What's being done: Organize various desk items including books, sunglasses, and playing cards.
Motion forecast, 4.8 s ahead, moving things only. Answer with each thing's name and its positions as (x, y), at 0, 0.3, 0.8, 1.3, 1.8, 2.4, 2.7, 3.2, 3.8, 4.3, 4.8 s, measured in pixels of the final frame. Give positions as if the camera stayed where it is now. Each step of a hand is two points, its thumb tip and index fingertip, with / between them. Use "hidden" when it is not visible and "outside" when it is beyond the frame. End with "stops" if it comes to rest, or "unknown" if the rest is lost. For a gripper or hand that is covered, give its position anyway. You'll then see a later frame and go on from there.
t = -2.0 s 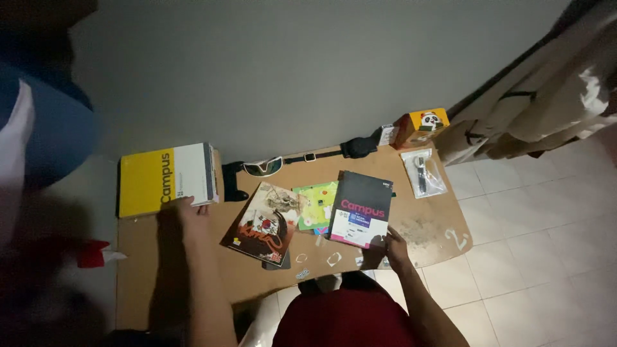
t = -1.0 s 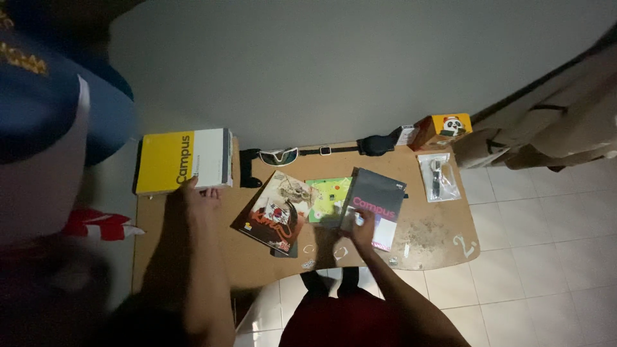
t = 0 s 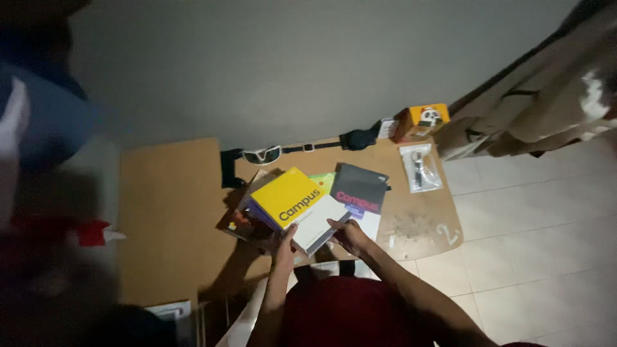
yellow and white Campus notebook pack: (301, 209) (343, 202) (388, 199) (409, 192) stops
purple and white Campus notebook pack: (262, 214) (310, 201) (308, 214) (315, 208) stops
orange panda box: (421, 122) (421, 122) (421, 122) (421, 122) (427, 120) (342, 183) (328, 194) (316, 197) (306, 189) (298, 180) (276, 168)
left hand: (294, 228)/(290, 224) (305, 215)/(316, 215) (271, 222)/(271, 227) (305, 236)/(305, 237) (316, 249)/(313, 249) (333, 189)/(320, 181) (308, 197)/(309, 193) (292, 197)/(306, 190) (286, 191)/(293, 186) (278, 175)/(275, 173) (254, 164)/(249, 164)
right hand: (330, 221)/(325, 223) (355, 215)/(349, 216) (399, 212)/(395, 215) (426, 175)/(435, 175) (429, 130)/(429, 125) (382, 169)/(379, 174) (366, 186)/(368, 170) (353, 185)/(352, 158) (339, 189)/(334, 176) (331, 169)/(327, 168) (330, 171)/(327, 167)

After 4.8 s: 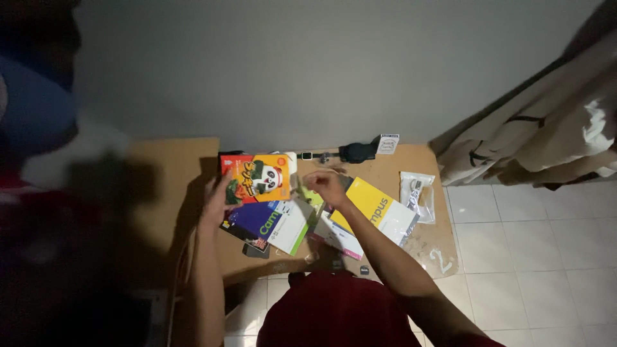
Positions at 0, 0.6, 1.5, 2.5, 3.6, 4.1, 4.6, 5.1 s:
orange panda box: (256, 178) (284, 196) (260, 174) (304, 195) (265, 187) (262, 230) (256, 248) (261, 250)
clear plastic pouch with dark item: (417, 197) (417, 197) (417, 197) (417, 197) (417, 197) (415, 193) (415, 173) (329, 225)
red and blue packet: hidden hidden (307, 190) (293, 172) stops
left hand: (229, 172)/(229, 172) (260, 182)/(258, 179) (232, 162)/(221, 162) (284, 175)/(283, 169) (245, 203)/(252, 204) (244, 246)/(260, 242) (238, 266)/(258, 259) (241, 267)/(253, 258)
right hand: (307, 185)/(305, 181) (292, 211)/(287, 193) (305, 199)/(304, 198) (299, 185)/(291, 182) (361, 219)/(357, 213) (412, 202)/(417, 209) (414, 176)/(417, 172) (364, 166)/(364, 164)

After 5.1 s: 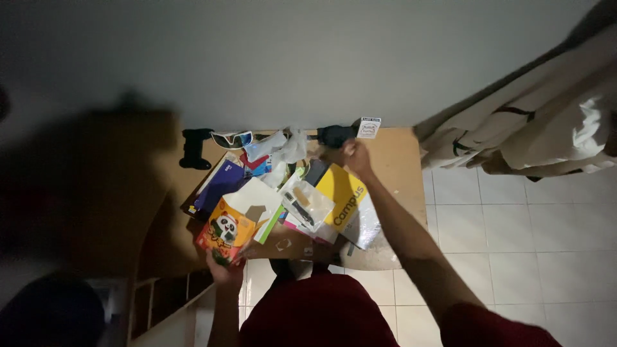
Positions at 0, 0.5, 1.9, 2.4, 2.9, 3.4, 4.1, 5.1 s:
orange panda box: (227, 232) (217, 235) (234, 187) stops
white playing card box: (368, 127) (368, 139) (262, 210) (198, 156) (242, 164) (231, 158) (230, 164) (213, 179)
left hand: (206, 249)/(221, 238) (203, 256)/(216, 245) (258, 193)/(249, 186) (198, 145)/(190, 134) (234, 151)/(226, 140) (227, 145)/(219, 132) (229, 154)/(221, 149) (204, 168)/(202, 162)
right hand: (345, 148)/(345, 146) (376, 137)/(381, 135) (282, 218)/(277, 195) (304, 196)/(296, 188) (254, 183)/(264, 156) (313, 164)/(309, 172) (287, 233)/(288, 219) (287, 253)/(285, 247)

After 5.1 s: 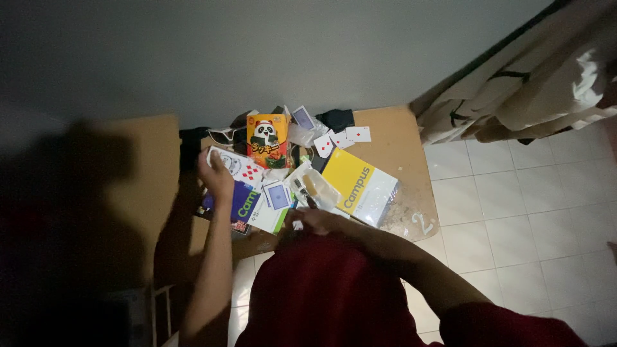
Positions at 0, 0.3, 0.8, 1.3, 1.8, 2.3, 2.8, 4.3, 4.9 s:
orange panda box: (267, 140) (267, 140) (267, 140) (267, 140) (267, 140) (267, 140) (286, 135) (231, 167) (237, 182)
white playing card box: (227, 162) (223, 169) (248, 186) (269, 195) (223, 194) (211, 192) (208, 198) stops
bunch of playing cards with red hearts: (296, 224) (313, 179) (361, 125) stops
few blue-backed playing cards: (278, 196) (278, 196) (278, 196) (278, 196) (278, 196) (293, 203) (374, 138) stops
left hand: (216, 152)/(213, 147) (215, 161)/(209, 155) (240, 172)/(233, 167) (261, 184)/(256, 178) (222, 194)/(221, 196) (240, 195)/(231, 193) (273, 152)/(271, 151) (231, 200)/(230, 192) (242, 213)/(241, 203)
right hand: (303, 230)/(300, 225) (323, 181)/(330, 188) (299, 179)/(297, 177) (285, 198)/(286, 195) (294, 198)/(305, 202) (305, 201)/(308, 208) (358, 175)/(360, 170) (309, 155)/(316, 155) (326, 119)/(335, 111)

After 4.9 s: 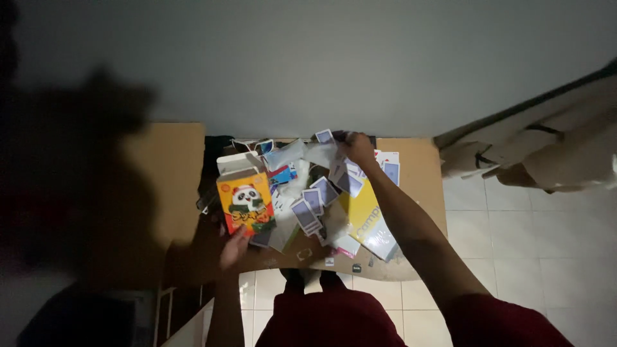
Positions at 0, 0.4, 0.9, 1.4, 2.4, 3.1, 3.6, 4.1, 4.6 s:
orange panda box: (246, 200) (247, 210) (235, 224) (246, 207) (226, 183) stops
clear plastic pouch with dark item: (335, 220) (335, 220) (335, 220) (335, 220) (335, 220) (333, 232) (339, 231) (345, 234) (340, 179)
crumpled clear plastic bag: (323, 154) (302, 149) (325, 153) stops
left hand: (242, 226)/(242, 215) (240, 243)/(227, 232) (236, 255)/(239, 248) (234, 240)/(227, 225) (264, 237)/(257, 235) (280, 244)/(282, 226) (283, 245)/(281, 230) (288, 250)/(286, 235) (293, 255)/(289, 238)
right hand: (341, 145)/(350, 139) (309, 137)/(311, 134) (272, 201)/(270, 194) (312, 199)/(308, 194) (322, 166)/(332, 169) (327, 214)/(323, 200) (345, 230)/(346, 216) (348, 245)/(348, 224) (359, 246)/(361, 224)

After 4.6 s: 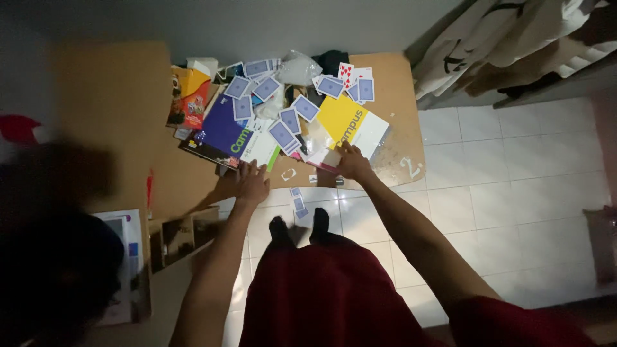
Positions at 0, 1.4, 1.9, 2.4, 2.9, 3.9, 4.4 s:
small bunch of blue-backed playing cards: (299, 203) (299, 203) (288, 196) (270, 204) (275, 211) (283, 211) (274, 141)
left hand: (268, 179)/(264, 164) (262, 182)/(260, 177) (282, 188)/(281, 171) (266, 215)/(264, 209) (272, 209)/(277, 210) (280, 211)/(284, 206) (264, 138)/(265, 126)
right hand: (335, 166)/(337, 146) (304, 217)/(304, 212) (291, 203)/(291, 204) (275, 200)/(274, 187) (279, 206)/(282, 203) (285, 208)/(285, 206) (282, 140)/(279, 139)

